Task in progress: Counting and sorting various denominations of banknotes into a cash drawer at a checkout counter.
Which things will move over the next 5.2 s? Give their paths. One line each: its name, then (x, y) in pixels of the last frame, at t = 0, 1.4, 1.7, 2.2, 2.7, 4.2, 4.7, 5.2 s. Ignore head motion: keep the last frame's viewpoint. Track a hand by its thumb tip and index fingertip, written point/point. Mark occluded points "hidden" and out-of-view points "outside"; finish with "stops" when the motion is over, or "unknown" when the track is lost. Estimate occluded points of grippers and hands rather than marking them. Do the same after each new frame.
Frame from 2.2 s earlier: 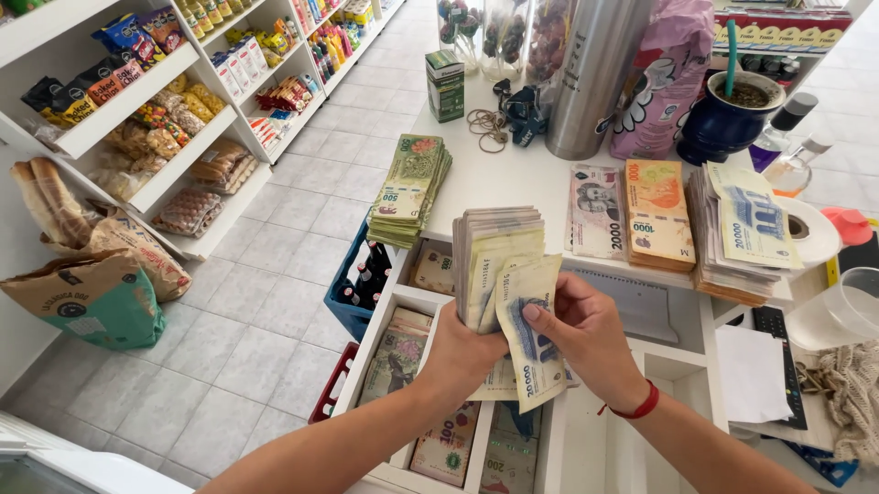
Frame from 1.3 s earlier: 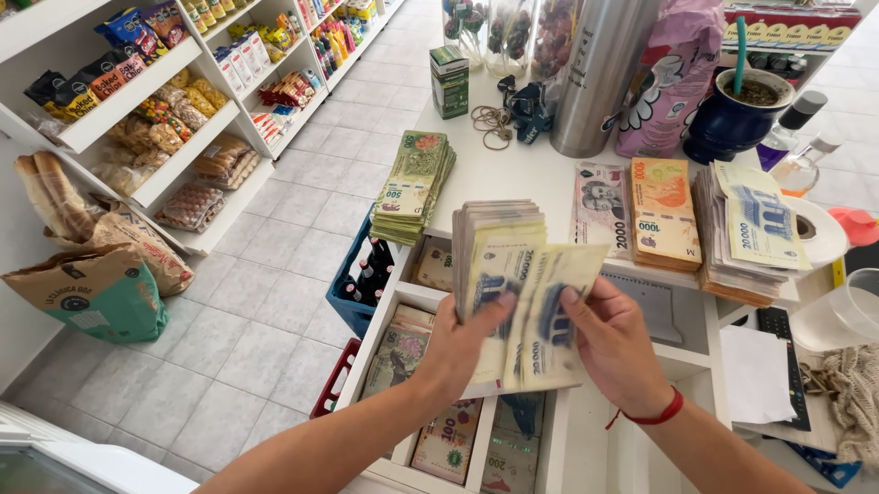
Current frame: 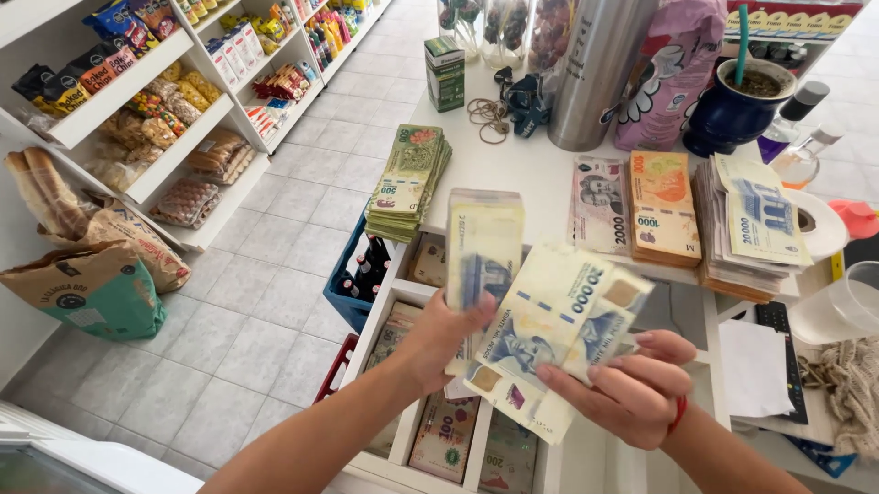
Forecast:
thick stack of banknotes: (485, 258) (452, 244) (457, 245) (466, 250) (485, 263) (518, 330) (506, 331) (559, 336)
bundle of mostly 20,000-peso notes: (556, 336) (536, 301) (528, 299) (549, 299) (621, 351) (662, 388) (628, 413) (593, 395)
left hand: (497, 305)/(507, 293) (495, 295)/(463, 275) (503, 302)/(479, 275) (512, 307)/(492, 282) (514, 320)/(488, 294) (503, 350)/(504, 342) (496, 348)/(498, 344) (554, 354)/(518, 339)
right hand: (540, 359)/(550, 375) (578, 308)/(582, 267) (580, 307)/(558, 304) (568, 304)/(569, 282) (615, 296)/(609, 293) (662, 361)/(652, 351) (638, 400)/(620, 376) (618, 358)/(607, 317)

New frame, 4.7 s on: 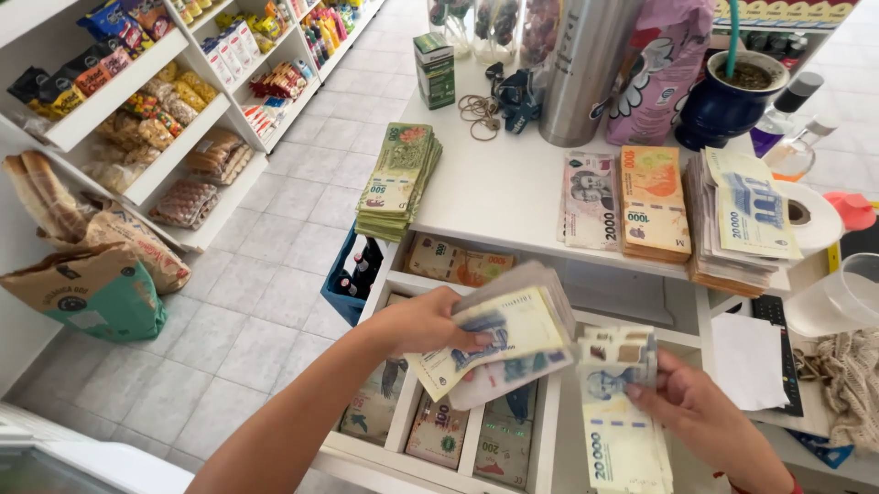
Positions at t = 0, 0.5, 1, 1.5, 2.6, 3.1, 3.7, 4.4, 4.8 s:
thick stack of banknotes: (497, 329) (550, 333) (563, 352) (540, 364) (519, 357) (517, 346) (498, 292) (506, 280) (473, 260)
bundle of mostly 20,000-peso notes: (622, 409) (584, 392) (622, 300) (564, 343) (530, 336) (531, 320) (534, 329) (539, 341) (577, 334)
left hand: (487, 347)/(490, 342) (544, 352)/(510, 337) (559, 375)/(561, 350) (453, 371)/(477, 365) (458, 367)/(470, 355) (464, 362)/(473, 354) (496, 335)/(478, 299) (518, 318)/(513, 298) (500, 300)/(482, 280)
right hand: (632, 396)/(614, 372) (609, 355)/(599, 313) (598, 339)/(610, 303) (571, 363)/(580, 337) (577, 349)/(563, 324) (559, 338)/(554, 309) (544, 344)/(561, 303) (550, 327)/(546, 303) (594, 327)/(623, 298)

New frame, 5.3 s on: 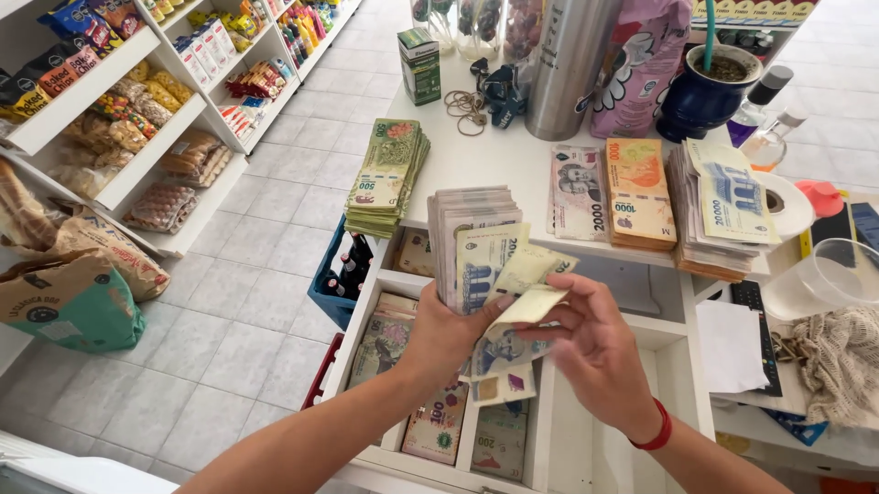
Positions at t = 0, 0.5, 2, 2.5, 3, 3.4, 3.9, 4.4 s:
thick stack of banknotes: (475, 255) (489, 262) (509, 278) (523, 312) (526, 301) (544, 327) (529, 293) (525, 279)
bundle of mostly 20,000-peso notes: (515, 322) (547, 335) (552, 350) (535, 407) (532, 414) (536, 415) (533, 406) (532, 384)
left hand: (513, 299)/(506, 273) (519, 309)/(512, 277) (532, 348)/(525, 305) (510, 389)/(532, 349) (485, 337)/(500, 283) (515, 368)/(528, 298) (512, 353)/(512, 278) (518, 336)/(500, 264)
right hand: (562, 342)/(549, 292) (565, 300)/(577, 268) (561, 319)/(554, 301) (566, 408)/(564, 380) (565, 393)/(552, 371) (567, 395)/(552, 372) (566, 384)/(560, 347) (569, 375)/(557, 336)

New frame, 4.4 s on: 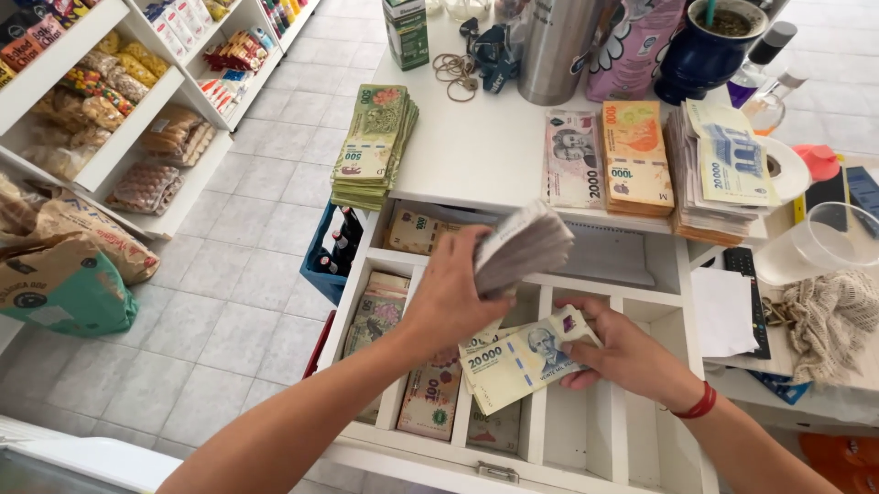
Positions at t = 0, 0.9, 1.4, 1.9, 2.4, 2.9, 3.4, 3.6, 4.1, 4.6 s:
thick stack of banknotes: (519, 251) (529, 273) (559, 347) (535, 286) (474, 260) (425, 276) stops
bundle of mostly 20,000-peso notes: (527, 357) (528, 360) (559, 304) (510, 367) (520, 398) (523, 377) (594, 329) (606, 321) (596, 320) (584, 299)
left hand: (512, 309)/(493, 236) (499, 313)/(510, 253) (527, 396)/(540, 315) (532, 316)/(527, 287) (452, 303)/(452, 236) (509, 338)/(506, 267) (533, 325)/(541, 315) (560, 331)/(564, 278) (564, 326)/(573, 284) (497, 291)/(494, 243)
right hand: (564, 346)/(552, 308) (562, 348)/(553, 301) (586, 323)/(558, 311) (550, 340)/(551, 302) (563, 385)/(567, 379) (567, 366)/(561, 368) (632, 356)/(634, 331) (646, 354)/(695, 290) (632, 344)/(647, 293) (635, 310)/(659, 262)

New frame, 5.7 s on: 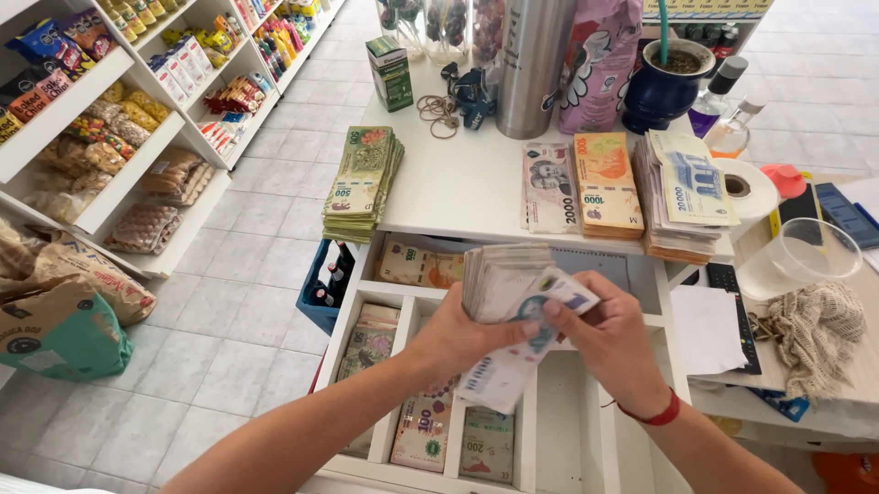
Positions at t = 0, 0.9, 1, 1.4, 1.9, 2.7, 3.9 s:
thick stack of banknotes: (503, 295) (494, 284) (485, 280) (479, 270) (479, 265) (471, 267) (486, 277)
small bunch of 10,000-peso notes: (529, 336) (574, 313) (577, 318) (549, 355) (553, 352) (593, 318) (540, 346)
left hand: (549, 320)/(517, 293) (514, 325)/(521, 280) (508, 318)/(506, 278) (509, 312)/(509, 265) (501, 293)/(509, 250) (504, 313)/(502, 253) (516, 308)/(518, 265)
right hand: (543, 303)/(553, 305) (606, 288)/(598, 280) (614, 288)/(606, 278) (561, 315)/(554, 315) (574, 303)/(575, 321) (618, 282)/(610, 276) (539, 304)/(544, 289)

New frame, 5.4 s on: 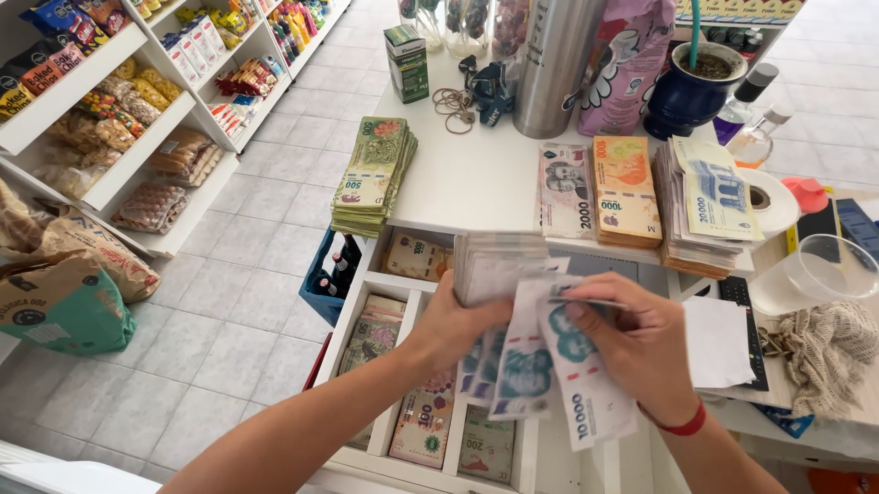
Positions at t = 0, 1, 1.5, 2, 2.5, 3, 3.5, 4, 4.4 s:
thick stack of banknotes: (499, 277) (497, 281) (509, 293) (423, 231) (498, 283) (502, 292) (494, 276) (438, 312) (405, 313)
small bunch of 10,000-peso notes: (577, 360) (567, 367) (617, 318) (638, 376) (581, 343) (578, 354) (580, 309) (586, 327) (587, 329)
left hand: (521, 310)/(516, 278) (525, 313)/(527, 270) (540, 345)/(537, 267) (473, 267)/(461, 234) (535, 341)/(545, 282) (544, 333)/(549, 290) (522, 323)/(504, 284) (454, 317)/(443, 302) (426, 325)/(413, 266)
right hand: (572, 312)/(567, 303) (558, 318)/(554, 311) (625, 281)/(617, 270) (617, 321)/(609, 307) (596, 320)/(610, 307) (595, 313)/(636, 256) (647, 290)/(657, 261) (647, 317)/(672, 309) (628, 329)/(663, 299)

